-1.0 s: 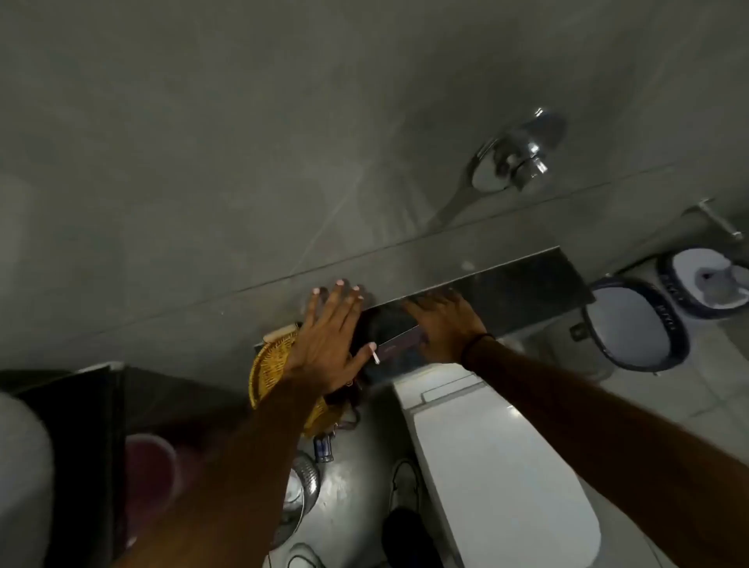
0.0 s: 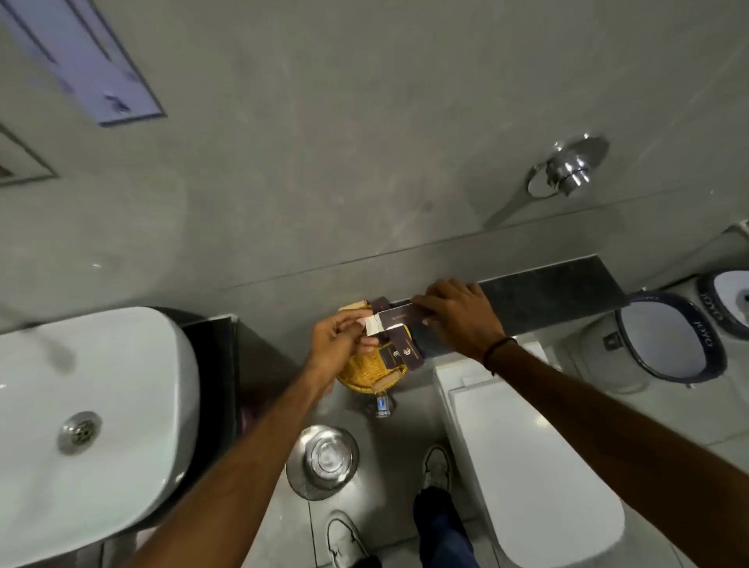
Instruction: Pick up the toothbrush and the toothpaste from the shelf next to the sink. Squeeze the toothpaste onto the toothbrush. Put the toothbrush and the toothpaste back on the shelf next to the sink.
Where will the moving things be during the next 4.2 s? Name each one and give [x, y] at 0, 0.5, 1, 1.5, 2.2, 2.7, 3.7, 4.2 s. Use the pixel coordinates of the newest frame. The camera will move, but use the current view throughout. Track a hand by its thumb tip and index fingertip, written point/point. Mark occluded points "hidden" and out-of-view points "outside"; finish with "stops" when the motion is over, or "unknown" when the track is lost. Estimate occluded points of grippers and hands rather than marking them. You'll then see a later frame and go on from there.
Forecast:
long brown cardboard box: [400, 315] [318, 313] [265, 306] [354, 241] [277, 467] [282, 489] hidden hidden
white toothbrush: hidden hidden [291, 358] [292, 302] [265, 344] [317, 342] [358, 335] [355, 337]
small toothpaste tube: hidden hidden [296, 340] [266, 336] [233, 370] [289, 360] [341, 346] [352, 349]
left hand: [363, 326]/[372, 318] [301, 337]/[326, 339] [285, 329]/[310, 331] [248, 324]/[262, 340] [212, 352]/[222, 375] [278, 343]/[280, 365] [345, 345]/[335, 352] [352, 361]/[344, 346]
right hand: [429, 323]/[421, 304] [338, 335]/[312, 313] [309, 320]/[278, 301] [402, 257]/[395, 214] [302, 443]/[302, 409] [322, 340]/[323, 342] [367, 356]/[370, 353] [362, 349]/[368, 346]

